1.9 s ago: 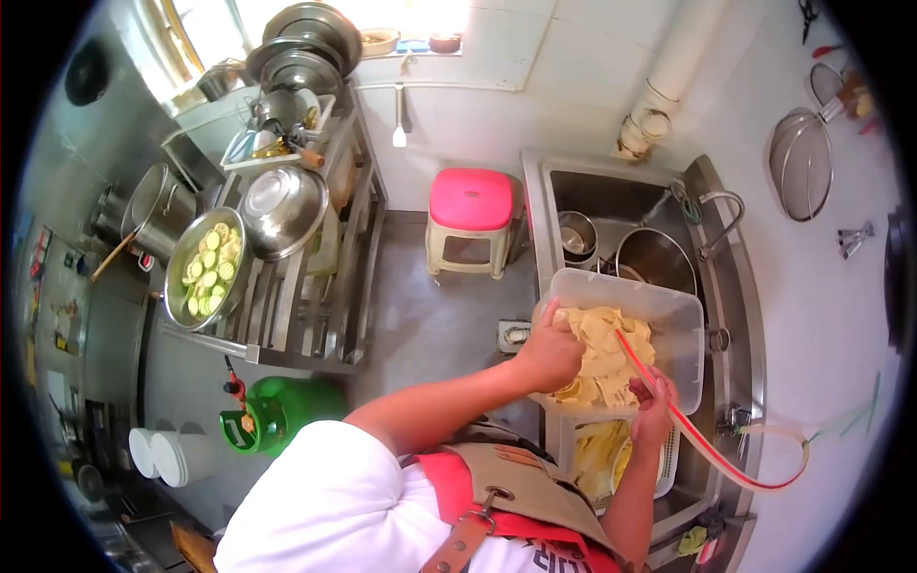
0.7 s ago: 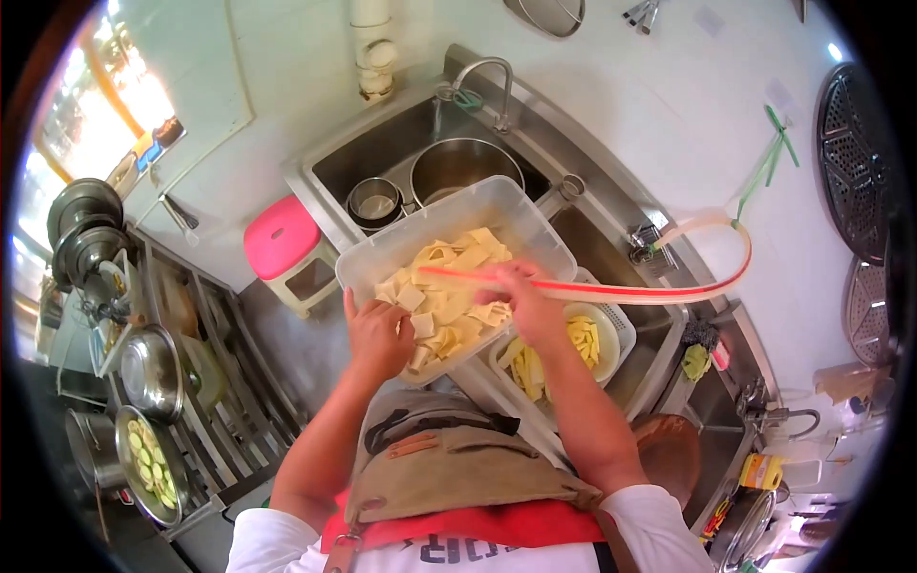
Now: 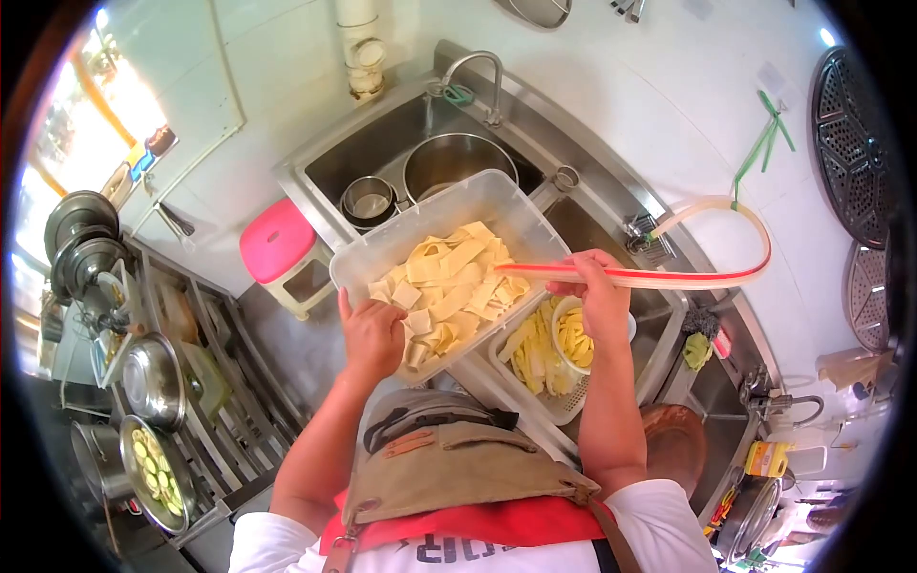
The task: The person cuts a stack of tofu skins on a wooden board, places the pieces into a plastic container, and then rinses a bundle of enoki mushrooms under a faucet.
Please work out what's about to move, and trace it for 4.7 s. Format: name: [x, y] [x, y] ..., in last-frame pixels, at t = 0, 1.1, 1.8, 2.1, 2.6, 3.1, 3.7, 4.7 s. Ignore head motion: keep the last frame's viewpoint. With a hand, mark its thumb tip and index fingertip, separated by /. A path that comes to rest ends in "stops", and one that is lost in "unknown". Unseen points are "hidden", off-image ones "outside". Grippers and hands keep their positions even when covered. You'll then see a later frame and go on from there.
translucent hose with red stripe: [731, 279] [731, 274] [707, 293] [713, 290] [728, 280] [722, 297] [723, 295] [720, 307]
right hand: [583, 255]/[570, 260] [565, 268]/[556, 272] [530, 272]/[516, 277] [527, 298]/[517, 304] [591, 265]/[579, 277] [591, 263]/[577, 270] [594, 256]/[579, 262] [575, 299]/[555, 299]

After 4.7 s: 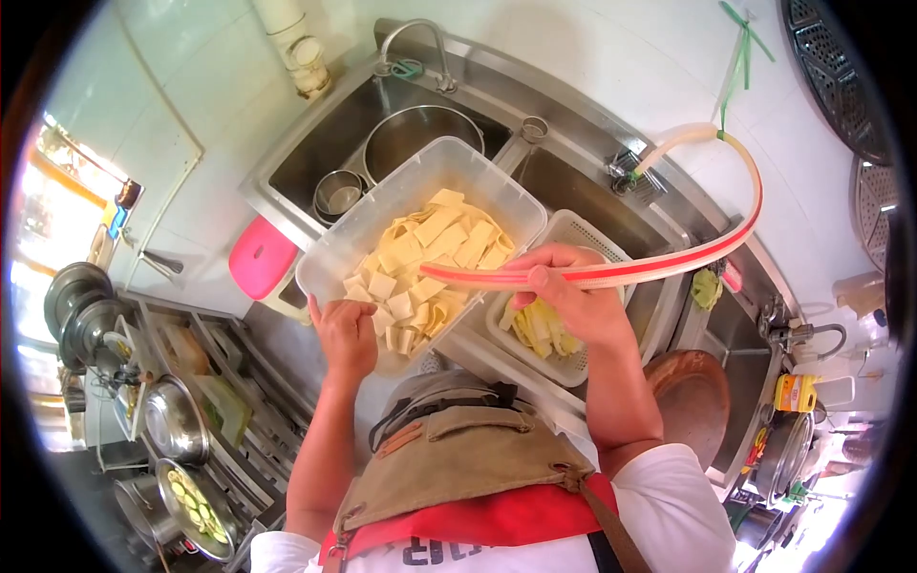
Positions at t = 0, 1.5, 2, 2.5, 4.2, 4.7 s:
translucent hose with red stripe: [714, 251] [733, 245] [715, 253] [733, 246] [696, 259] [716, 250]
right hand: [531, 267]/[513, 269] [521, 302]/[514, 306] [532, 285]/[521, 289] [592, 228]/[574, 230] [495, 306]/[480, 304] [582, 237]/[562, 241]

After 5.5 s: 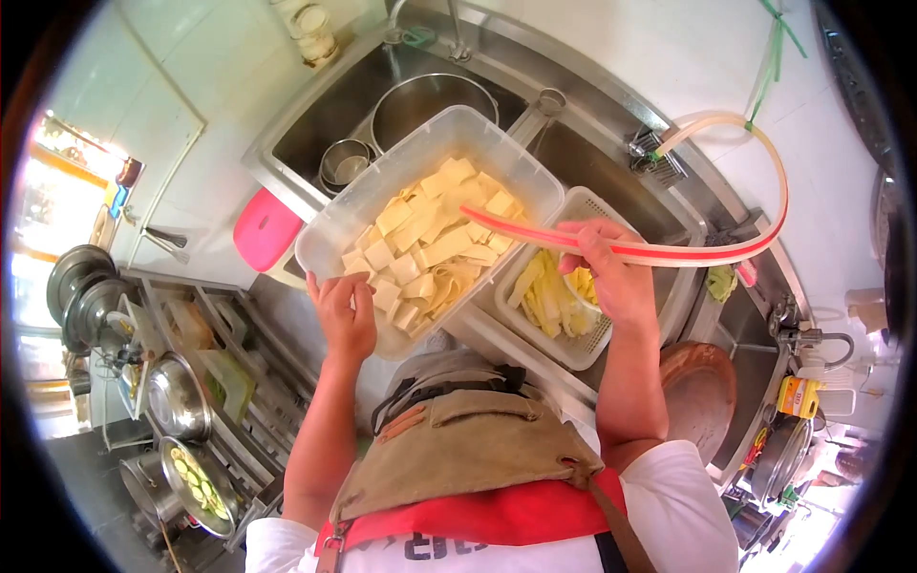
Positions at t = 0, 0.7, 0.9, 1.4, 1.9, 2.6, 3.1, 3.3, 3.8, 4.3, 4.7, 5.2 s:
clear plastic container of tofu skin strips: [430, 229] [439, 223] [441, 224] [445, 222] [444, 225] [438, 227] [434, 228] [433, 230] [435, 227] [433, 224] [406, 245] [388, 270]
translucent hose with red stripe: [738, 252] [761, 249] [758, 252] [749, 265] [735, 261] [732, 257] [738, 248] [746, 256] [763, 224] hidden hidden hidden
left hand: [360, 284]/[367, 279] [360, 290]/[364, 285] [361, 286]/[368, 280] [362, 287]/[368, 284] [372, 287]/[376, 284] [364, 286]/[368, 283] [359, 292]/[361, 288] [362, 289]/[365, 286] [360, 289]/[366, 288] [350, 304]/[317, 287] [340, 298]/[319, 298] [317, 337]/[302, 316]
right hand: [584, 230]/[562, 233] [565, 244]/[553, 243] [557, 260]/[548, 257] [593, 278]/[582, 273] [561, 289]/[548, 278] [574, 298]/[559, 287] [551, 263]/[535, 255] [600, 282]/[589, 262] [635, 298]/[631, 299] [622, 136]/[619, 136] [627, 131]/[631, 129] [487, 181]/[486, 181]

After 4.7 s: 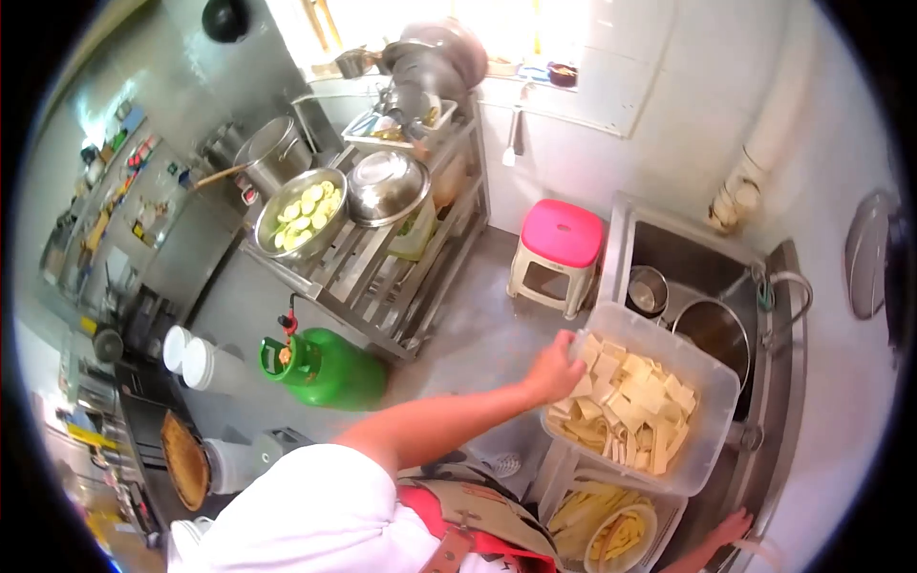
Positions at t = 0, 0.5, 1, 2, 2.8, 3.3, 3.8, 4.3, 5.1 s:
clear plastic container of tofu skin strips: [639, 400] [606, 388] [478, 339] [407, 283] hidden hidden hidden hidden hidden
large mesh skimmer with wooden handle: [244, 166] [244, 166] [244, 166] [244, 166] [244, 166] [244, 166] [244, 166] [248, 160] [240, 146]
left hand: [580, 359]/[569, 337] [541, 350]/[548, 325] [411, 301]/[419, 286] [391, 303]/[381, 289] [303, 452]/[312, 461] [250, 457]/[257, 453] [211, 439]/[218, 444] [201, 370]/[204, 374] [209, 284]/[208, 287]
right hand: [747, 508]/[749, 511] [692, 432]/[691, 431] [573, 405]/[582, 387] [448, 284]/[447, 280] [388, 283]/[388, 287] [403, 387]/[404, 400] [204, 256]/[207, 264] [218, 181]/[219, 181] [209, 162]/[217, 151]

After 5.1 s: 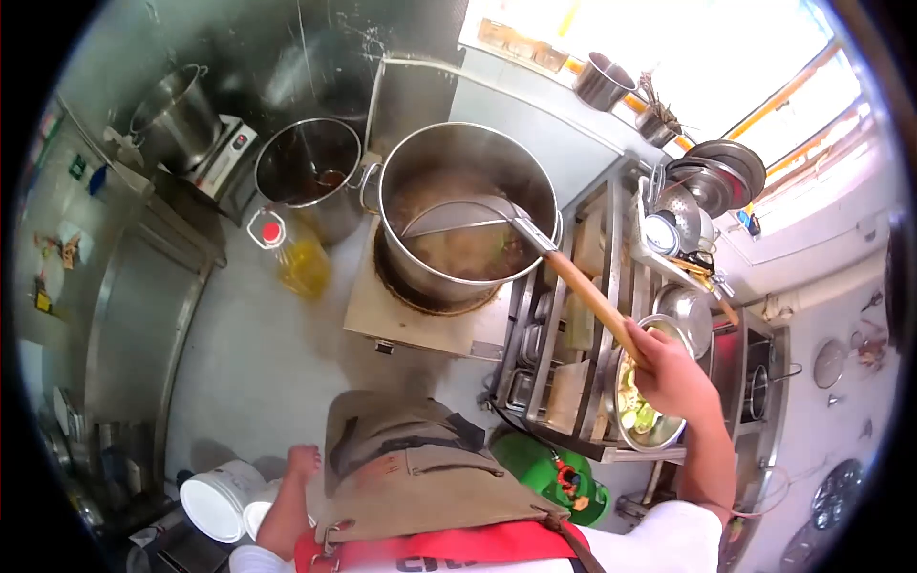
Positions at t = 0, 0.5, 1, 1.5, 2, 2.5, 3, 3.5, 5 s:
large mesh skimmer with wooden handle: [524, 229] [520, 192] [458, 224] [459, 215] [460, 222] [509, 179] [497, 227] [527, 336] hidden
left hand: [316, 455]/[318, 461] [297, 364]/[298, 368] [284, 385]/[283, 388] [279, 385]/[278, 388] [294, 377]/[292, 382] [294, 381]/[292, 385] [276, 391]/[273, 394] [374, 443]/[373, 443] outside
right hand: [645, 372]/[633, 323] [565, 323]/[568, 306] [529, 299]/[521, 309] [540, 341]/[525, 347] [534, 378]/[517, 373] [536, 418]/[555, 377] [474, 407]/[501, 369] [545, 533]/[528, 516] outside

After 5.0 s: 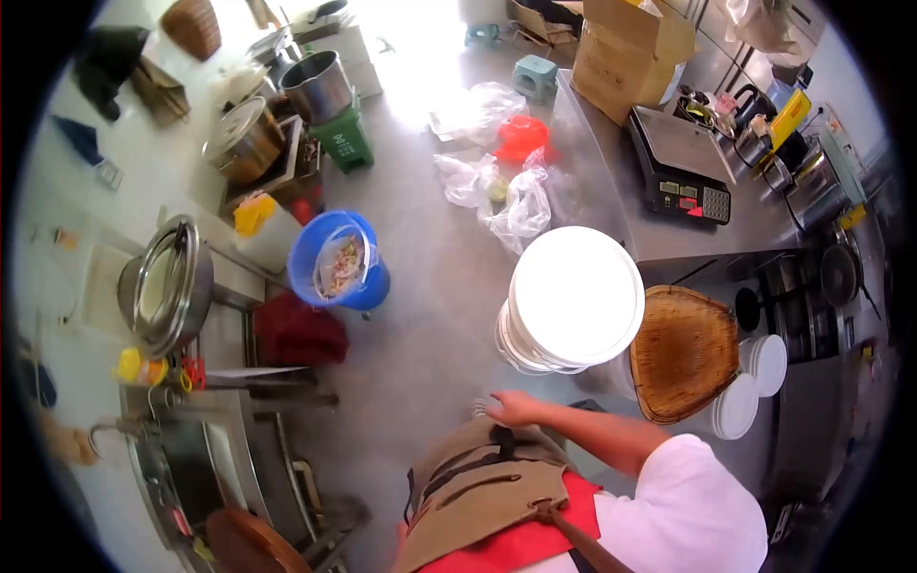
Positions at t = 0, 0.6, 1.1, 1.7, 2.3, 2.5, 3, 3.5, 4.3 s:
clear plastic bag: [521, 212] [521, 212] [521, 212] [529, 204] [510, 180] [510, 181] [508, 193] [493, 175] [498, 180]
left hand: [416, 520]/[419, 519] [326, 303]/[328, 308] [356, 226]/[354, 232] [467, 180]/[468, 183] [482, 171]/[483, 172] [499, 171]/[500, 169] [488, 161]/[490, 165] [500, 178]/[498, 178] [480, 159]/[481, 164]
right hand: [487, 414]/[493, 400] [431, 224]/[438, 229] [491, 169]/[490, 174] [523, 195]/[530, 197] [518, 181]/[520, 185] [514, 176]/[514, 179] [540, 204]/[540, 210] [504, 166]/[509, 167] [525, 182]/[521, 185]

